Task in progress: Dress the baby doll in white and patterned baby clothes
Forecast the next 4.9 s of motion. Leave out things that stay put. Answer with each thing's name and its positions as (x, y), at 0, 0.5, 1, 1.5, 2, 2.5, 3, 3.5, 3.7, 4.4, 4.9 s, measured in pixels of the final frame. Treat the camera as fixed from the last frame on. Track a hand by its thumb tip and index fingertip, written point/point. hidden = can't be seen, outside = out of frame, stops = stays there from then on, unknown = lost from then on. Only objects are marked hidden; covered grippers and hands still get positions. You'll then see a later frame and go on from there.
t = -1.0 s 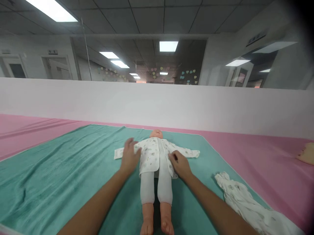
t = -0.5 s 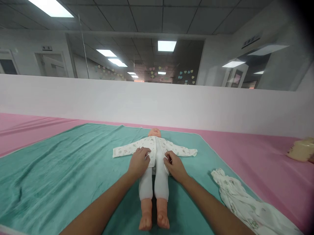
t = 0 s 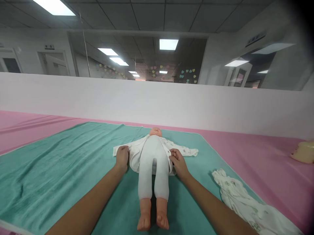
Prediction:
white patterned baby shirt: (145, 148) (165, 148) (168, 150) (169, 147) (138, 150) stops
white patterned baby pants: (245, 204) (245, 204) (245, 204) (245, 204) (245, 204) (252, 221) hidden hidden hidden hidden (198, 192)
left hand: (128, 149)/(129, 147) (139, 152)/(143, 149) (137, 156)/(140, 150) (135, 156)/(139, 149) (132, 154)/(138, 146) (133, 153)/(140, 148) (150, 200)/(163, 169) unknown
right hand: (170, 157)/(170, 152) (178, 156)/(178, 151) (186, 155)/(183, 149) (172, 160)/(167, 154) (172, 164)/(168, 159) (227, 188)/(229, 186) (190, 226)/(204, 195) unknown

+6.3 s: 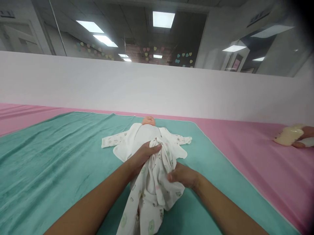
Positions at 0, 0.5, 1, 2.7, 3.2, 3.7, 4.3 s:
baby doll: (146, 136) (146, 136) (146, 136) (146, 136) (146, 136) (148, 152) (148, 152)
white patterned baby pants: (153, 185) (156, 180) (153, 178) hidden outside outside (155, 233)
right hand: (169, 171)/(156, 160) (183, 150)/(164, 158) (170, 166)/(169, 173) unknown

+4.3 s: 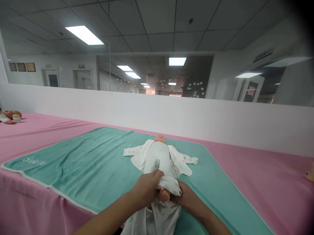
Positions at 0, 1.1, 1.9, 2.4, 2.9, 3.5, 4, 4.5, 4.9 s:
baby doll: (158, 160) (161, 151) (156, 153) (156, 151) (156, 147) stops
white patterned baby pants: (158, 210) (160, 179) (171, 183) (164, 179) (153, 171) (152, 181) (147, 183) (153, 179) (150, 177)
left hand: (158, 189)/(163, 180) (152, 166)/(156, 161) (163, 190)/(158, 189) (160, 174)/(159, 177) (145, 152)/(145, 153) (151, 165)/(152, 163) (149, 165)/(151, 161) (150, 163)/(154, 159) (144, 151)/(145, 152)
right hand: (168, 194)/(163, 181) (173, 187)/(165, 176) (169, 179)/(174, 179) (168, 180)/(168, 179) (173, 182)/(166, 173) (173, 175)/(170, 171) (157, 163)/(158, 164) (163, 155)/(163, 156) (154, 162)/(155, 161)

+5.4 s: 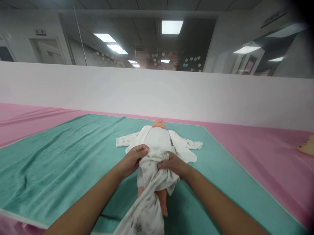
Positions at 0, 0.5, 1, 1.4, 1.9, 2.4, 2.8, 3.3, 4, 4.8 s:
white patterned baby pants: (152, 184) (152, 184) (155, 186) (148, 188) (157, 178) (154, 179) (158, 177) (154, 174) (155, 177) (158, 178)
left hand: (150, 152)/(149, 155) (151, 149)/(157, 152) (162, 167)/(163, 155) (151, 152)/(156, 147) (156, 159)/(162, 156) (149, 149)/(156, 150) (154, 162)/(161, 159) (154, 161)/(159, 157) (152, 153)/(162, 151) (153, 154)/(162, 155)
right hand: (158, 167)/(158, 163) (155, 172)/(150, 163) (163, 153)/(157, 150) (153, 184)/(147, 170) (161, 157)/(152, 151) (154, 174)/(147, 163) (163, 155)/(153, 153) (164, 159)/(155, 153) (160, 172)/(152, 160) (159, 180)/(153, 170)

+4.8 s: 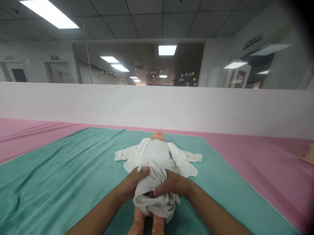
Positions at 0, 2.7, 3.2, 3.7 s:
baby doll: (157, 153) (157, 163) (159, 162) (159, 157)
white patterned baby pants: (155, 193) (145, 220) (148, 214) (149, 201)
right hand: (155, 195)/(150, 185) (147, 225)/(143, 197) (152, 226)/(142, 197) (153, 190)/(150, 178)

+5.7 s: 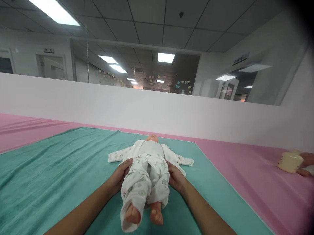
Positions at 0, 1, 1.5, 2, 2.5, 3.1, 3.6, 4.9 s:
white patterned baby pants: (146, 181) (146, 185) (145, 188) (144, 186) (145, 187) (146, 187) (145, 189) (150, 189)
right hand: (163, 167)/(159, 160) (161, 173)/(157, 161) (159, 173)/(155, 163) (158, 173)/(159, 166) (160, 172)/(160, 157) (163, 171)/(161, 158) (160, 170)/(160, 161) (166, 160)/(165, 161)

